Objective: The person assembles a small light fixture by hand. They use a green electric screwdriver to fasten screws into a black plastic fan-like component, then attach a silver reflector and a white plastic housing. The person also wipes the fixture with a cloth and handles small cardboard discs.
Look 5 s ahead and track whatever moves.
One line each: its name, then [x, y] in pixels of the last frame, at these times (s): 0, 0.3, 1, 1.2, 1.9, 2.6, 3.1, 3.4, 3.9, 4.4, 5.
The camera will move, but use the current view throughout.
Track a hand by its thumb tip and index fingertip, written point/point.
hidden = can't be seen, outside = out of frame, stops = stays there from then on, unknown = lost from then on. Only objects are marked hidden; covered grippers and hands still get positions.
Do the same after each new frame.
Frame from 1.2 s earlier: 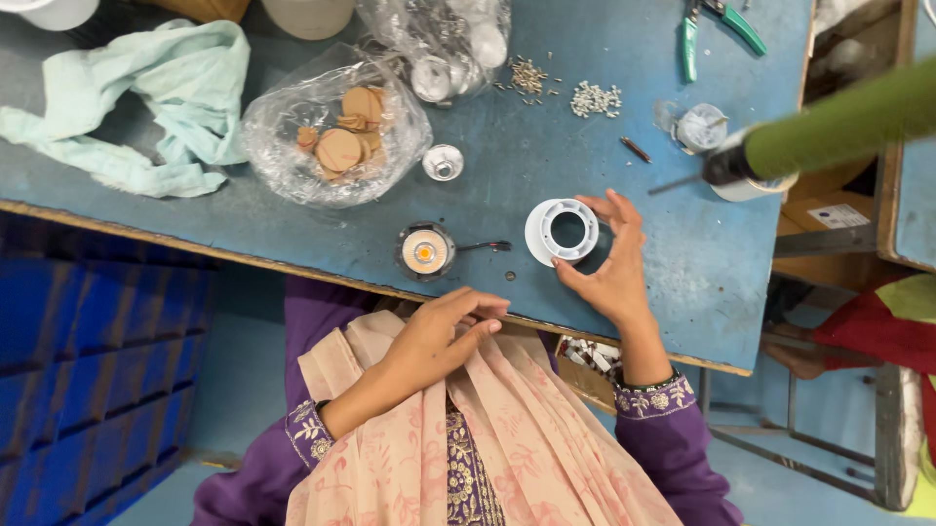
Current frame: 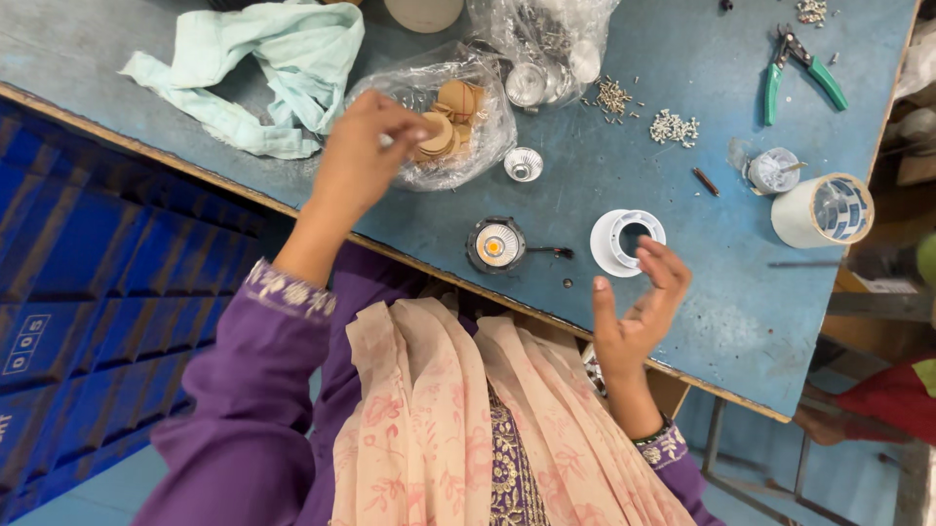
tan round disc: [433, 133] [503, 279] [522, 297] [520, 306] [523, 319] [541, 306] [534, 306] [534, 303] [530, 306] [536, 301] [532, 307]
left hand: [427, 134]/[432, 118] [491, 277]/[494, 268] [509, 313]/[509, 304] [512, 315]/[506, 311] [515, 322]/[498, 309] [520, 339]/[516, 318] [512, 330]/[514, 316] [513, 330]/[510, 315] [515, 326]/[505, 315] [516, 323]/[516, 312] [520, 330]/[509, 321]
right hand: [597, 279]/[637, 254] [513, 326]/[542, 255] [508, 324]/[524, 279] [509, 325]/[523, 284] [509, 335]/[528, 303] [524, 325]/[553, 290] [521, 319]/[544, 296] [521, 318]/[544, 292] [523, 315]/[537, 295] [525, 317]/[542, 287] [529, 316]/[540, 296]

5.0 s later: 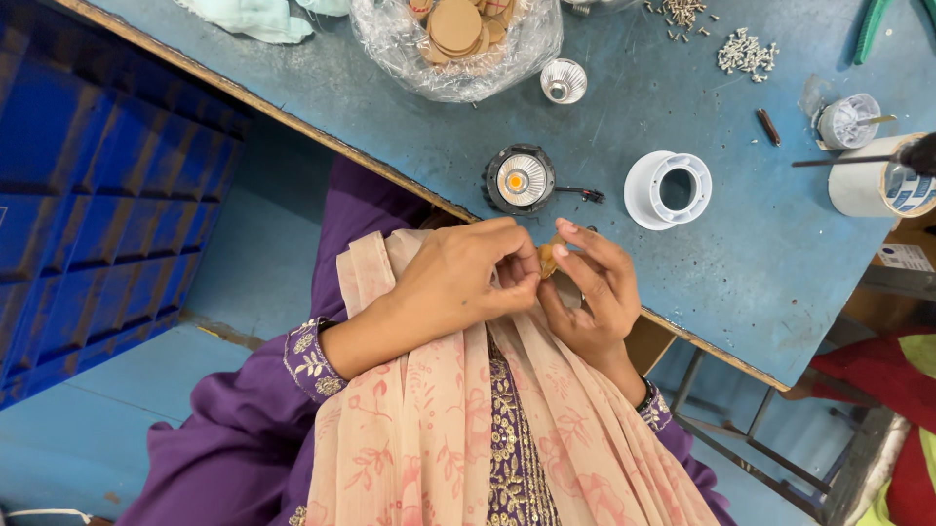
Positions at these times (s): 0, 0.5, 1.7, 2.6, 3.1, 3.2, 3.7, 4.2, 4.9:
tan round disc: [548, 259] [546, 259] [547, 263] [574, 260] [591, 243] [593, 240] [574, 254] [537, 270] [551, 279]
tan protective film: hidden hidden hidden [541, 253] [547, 238] [548, 237] [498, 236] [528, 235] hidden
left hand: [534, 283]/[523, 271] [531, 281]/[516, 263] [536, 269]/[536, 249] [528, 253]/[528, 250] [526, 243]/[530, 240] [528, 241]/[533, 239] [481, 232]/[477, 210] [504, 263]/[517, 244] [524, 293]/[523, 285]
right hand: [542, 266]/[560, 247] [526, 273]/[556, 241] [529, 295]/[557, 236] [586, 290]/[590, 229] [607, 268]/[610, 213] [607, 267]/[611, 214] [555, 280]/[593, 217] [521, 298]/[573, 195] [569, 297]/[563, 225]

